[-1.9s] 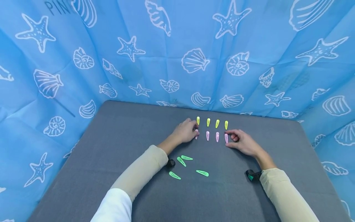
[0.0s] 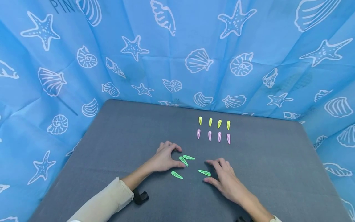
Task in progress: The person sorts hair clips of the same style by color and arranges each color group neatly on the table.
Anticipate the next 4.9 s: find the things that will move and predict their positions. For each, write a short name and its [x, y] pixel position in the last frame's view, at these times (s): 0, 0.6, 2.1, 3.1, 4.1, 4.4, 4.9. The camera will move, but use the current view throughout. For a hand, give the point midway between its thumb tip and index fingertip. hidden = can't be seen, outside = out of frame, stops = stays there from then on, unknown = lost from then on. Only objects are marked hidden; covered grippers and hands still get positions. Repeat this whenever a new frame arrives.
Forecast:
green hair clip: [205, 173] [204, 173] [230, 154] stops
green hair clip: [184, 161] [184, 160] [184, 160] [184, 161] [213, 150] [220, 156] [222, 155]
left hand: [187, 159] [187, 159] [186, 160] [184, 162] [218, 147] [225, 152] [228, 150]
right hand: [208, 170] [210, 174] [232, 151] stops

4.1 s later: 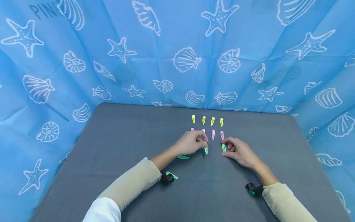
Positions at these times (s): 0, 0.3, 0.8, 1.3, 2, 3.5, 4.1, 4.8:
green hair clip: [206, 149] [213, 153] stops
green hair clip: [184, 157] hidden hidden hidden hidden [197, 145] [199, 149] [202, 145]
left hand: [211, 145] [218, 149] [221, 148] [223, 136] [194, 145] [201, 145] [202, 147] [208, 143]

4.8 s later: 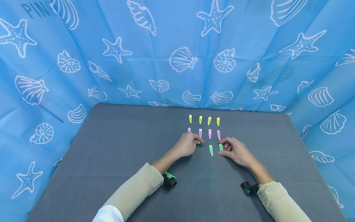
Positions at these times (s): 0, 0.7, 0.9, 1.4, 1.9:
left hand: [205, 142] [205, 146] [208, 141] [199, 142] [175, 158]

